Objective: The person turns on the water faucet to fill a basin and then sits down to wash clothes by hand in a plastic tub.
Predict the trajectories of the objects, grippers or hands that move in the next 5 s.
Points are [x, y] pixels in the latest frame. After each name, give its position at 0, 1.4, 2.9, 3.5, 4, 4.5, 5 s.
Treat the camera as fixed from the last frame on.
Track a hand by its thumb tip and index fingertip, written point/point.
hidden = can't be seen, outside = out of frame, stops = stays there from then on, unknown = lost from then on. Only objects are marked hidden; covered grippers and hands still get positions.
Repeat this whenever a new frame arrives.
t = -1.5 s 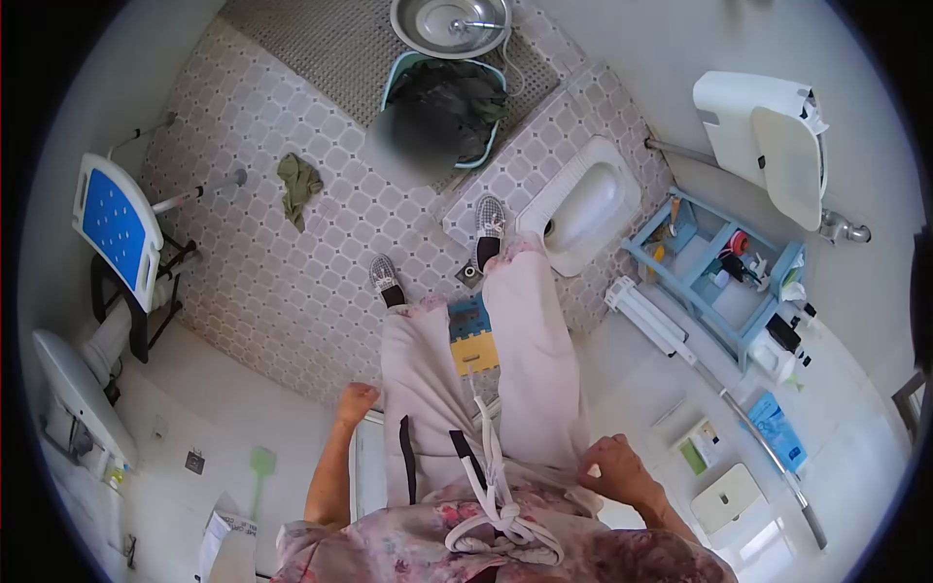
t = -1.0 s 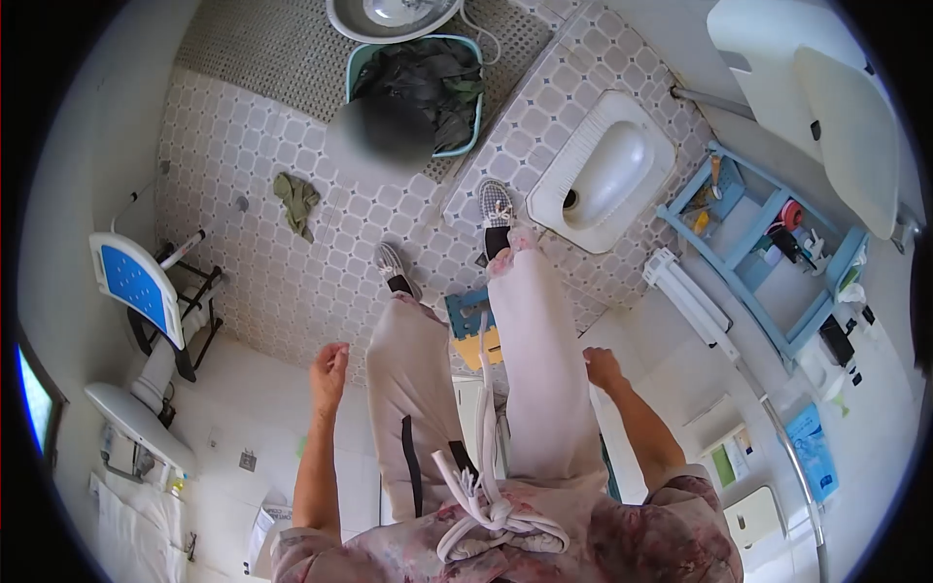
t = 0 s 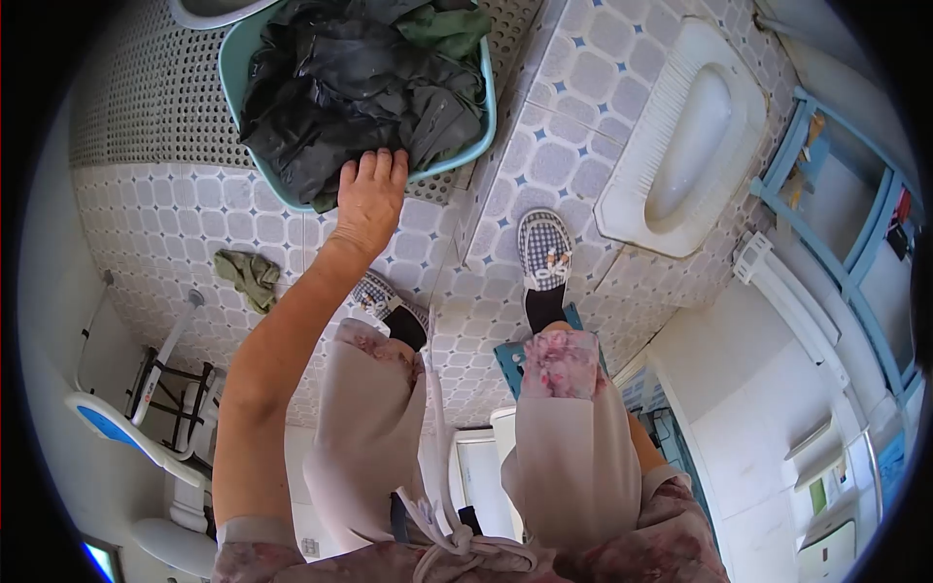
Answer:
bundle of dark grey and green clothes: [362, 95] [337, 146] [365, 127] [369, 129] [365, 128] [362, 129] [360, 146]
small blue and yellow folding stool: [536, 364] [462, 334] stops
left hand: [394, 188]/[402, 149] [420, 210]/[410, 174] [407, 135]/[386, 99] [406, 133]/[385, 98] [405, 134]/[384, 97] [404, 133]/[383, 95] [390, 140]/[371, 100]
right hand: [568, 423]/[563, 408] outside unknown

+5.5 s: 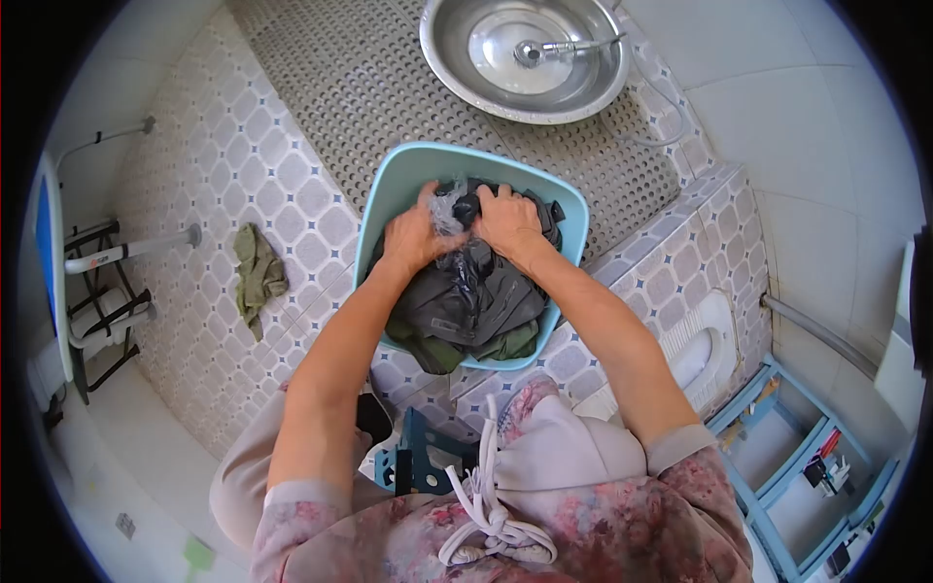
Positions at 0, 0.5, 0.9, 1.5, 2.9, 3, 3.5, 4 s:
left hand: [461, 238]/[435, 186] [449, 261]/[452, 227] [454, 319]/[446, 253] [446, 199]/[437, 192] [453, 306]/[446, 220] [457, 284]/[441, 205] [456, 265]/[434, 250] [462, 243]/[428, 208]
right hand: [478, 217]/[488, 199] [531, 237]/[524, 219] [463, 322]/[461, 280] [465, 183]/[483, 206] [456, 284]/[468, 267] [455, 256]/[470, 242] [466, 254]/[468, 223] [468, 262]/[477, 221]

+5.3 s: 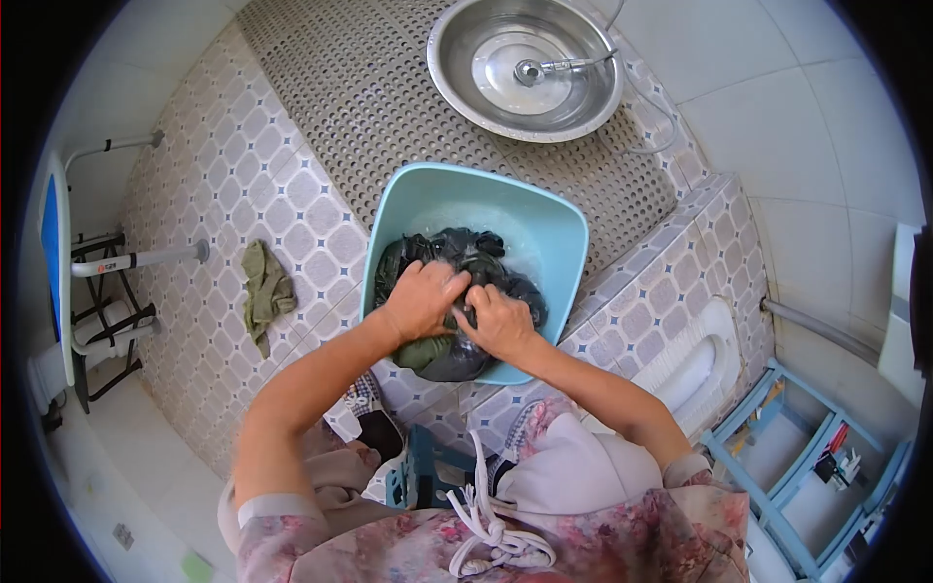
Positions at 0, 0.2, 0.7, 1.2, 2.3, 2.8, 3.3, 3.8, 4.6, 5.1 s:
bundle of dark grey and green clothes: [456, 299] [459, 297] [452, 292] [463, 296] [466, 289] [466, 287] [468, 282] [482, 268] [472, 296] [471, 275]
left hand: [455, 329]/[463, 278] [473, 276]/[460, 239] [474, 316]/[470, 274] [476, 249]/[465, 208] [460, 289]/[452, 262] [455, 271]/[447, 251] [460, 263]/[421, 194] [465, 276]/[468, 237] [444, 333]/[467, 270] [462, 234]/[442, 216]
right hand: [459, 313]/[474, 301] [478, 240]/[492, 242] [497, 273]/[494, 254] [479, 227]/[494, 215] [480, 251]/[486, 235] [463, 261]/[472, 248] [489, 237]/[517, 207] [510, 275]/[513, 229] [469, 324]/[477, 298] [475, 208]/[480, 218]

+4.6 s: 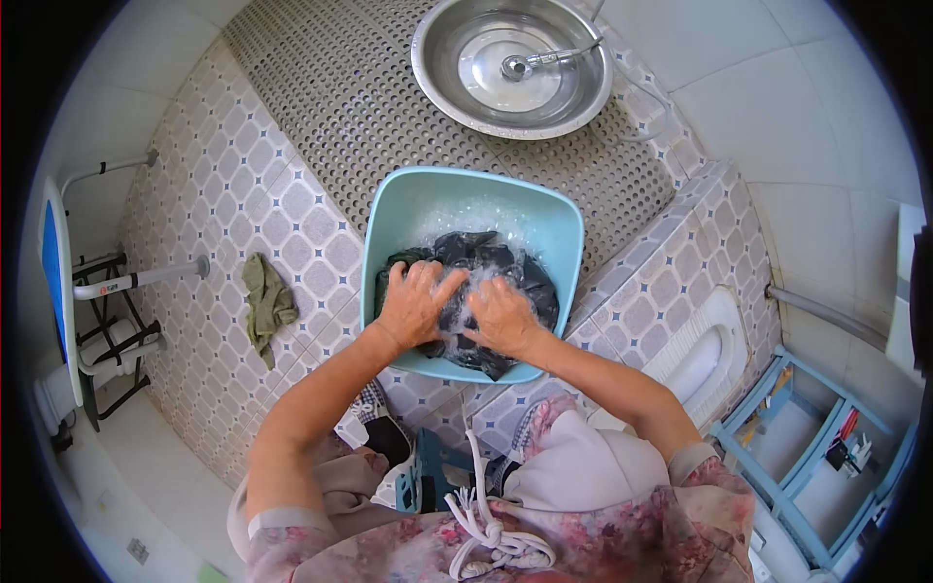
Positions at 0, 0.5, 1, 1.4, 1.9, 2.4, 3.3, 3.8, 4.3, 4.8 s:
bundle of dark grey and green clothes: [469, 299] [469, 278] [460, 302] [467, 300] [471, 283] [469, 291] [473, 288] [474, 303] [479, 300] [467, 310]
left hand: [443, 338]/[463, 273] [457, 237]/[436, 219] [483, 361]/[501, 323] [452, 316]/[446, 263] [443, 220]/[424, 214] [368, 244]/[390, 236] [385, 273]/[385, 260] [401, 273]/[423, 269] [433, 288]/[455, 283] [426, 309]/[372, 300]
right hand: [469, 327]/[475, 300] [469, 210]/[475, 219] [466, 259]/[469, 226] [465, 290]/[472, 270] [471, 213]/[482, 217] [582, 208]/[542, 227] [479, 234]/[470, 213] [395, 325]/[410, 320] [431, 283]/[440, 285] [473, 312]/[473, 269]

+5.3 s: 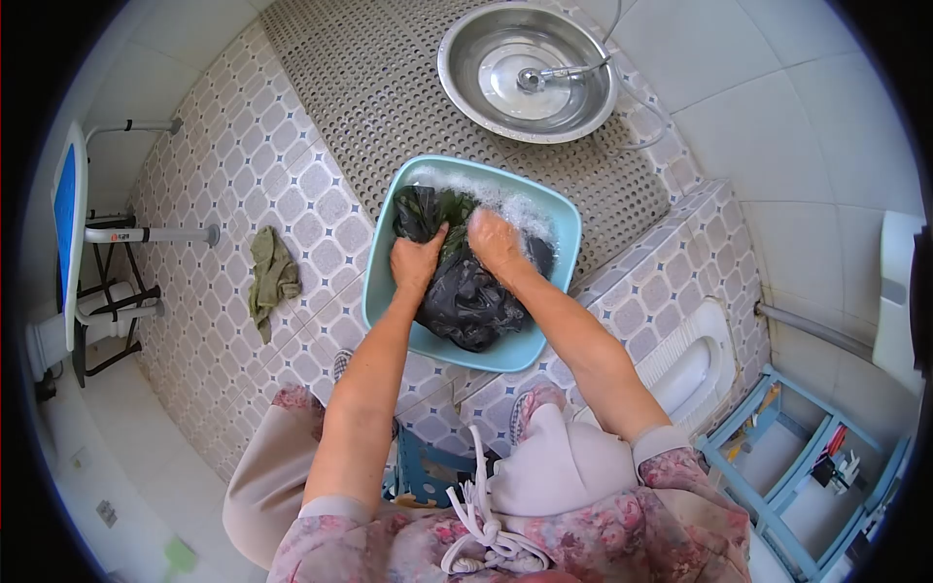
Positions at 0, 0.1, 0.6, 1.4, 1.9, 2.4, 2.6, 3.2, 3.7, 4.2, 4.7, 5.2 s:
bundle of dark grey and green clothes: [469, 274] [467, 272] [464, 265] [470, 286] [462, 276] [465, 288] [456, 288] [471, 288] [470, 291] [467, 281] [470, 283] [457, 279]
left hand: [446, 227]/[424, 244] [445, 226]/[426, 241] [479, 301]/[471, 250] [457, 229]/[440, 218] [429, 265]/[410, 241] [459, 308]/[425, 240] [447, 306]/[452, 263] [472, 274]/[460, 249] [443, 311]/[432, 233] [443, 264]/[443, 236] [455, 261]/[445, 238] [460, 313]/[449, 265]
right hand: [473, 221]/[477, 222] [481, 216]/[484, 217] [495, 212]/[497, 193] [487, 207]/[493, 207] [515, 214]/[509, 203] [475, 290]/[469, 261] [454, 331]/[459, 299] [491, 219]/[489, 227] [467, 290]/[461, 250] [453, 253]/[458, 247] [499, 186]/[489, 199] [467, 285]/[494, 242]

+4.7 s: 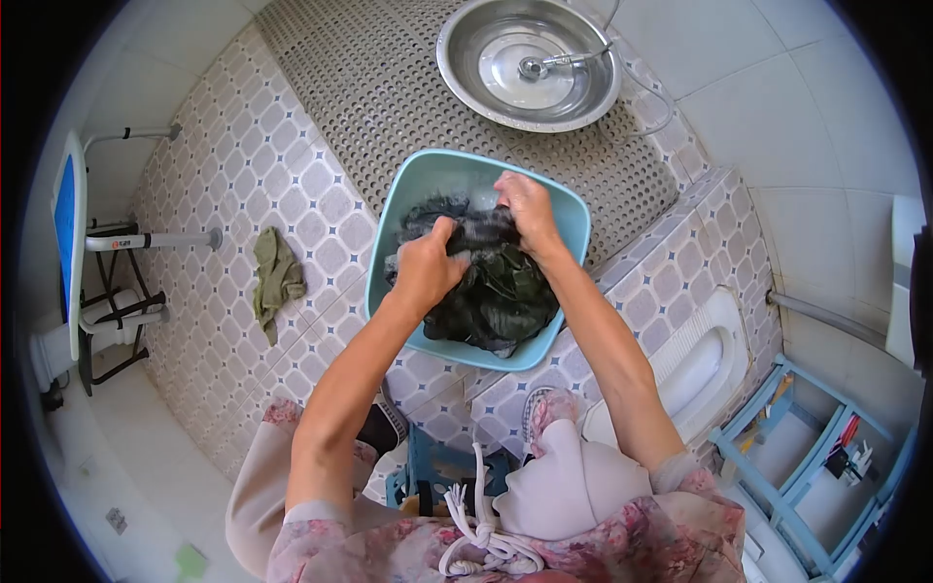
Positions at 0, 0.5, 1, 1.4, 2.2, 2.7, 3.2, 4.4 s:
left hand: [462, 255]/[450, 231] [468, 308]/[455, 259] [461, 215]/[442, 184] [450, 253]/[451, 208] [441, 252]/[453, 245] [444, 243]/[458, 242] [415, 260]/[427, 261] [412, 240]/[421, 229]
right hand: [504, 177]/[495, 190] [474, 279]/[501, 235] [481, 232]/[481, 220] [510, 208]/[505, 179] [453, 244]/[462, 245] [474, 226]/[482, 233] [406, 345]/[430, 343] [496, 247]/[483, 242]

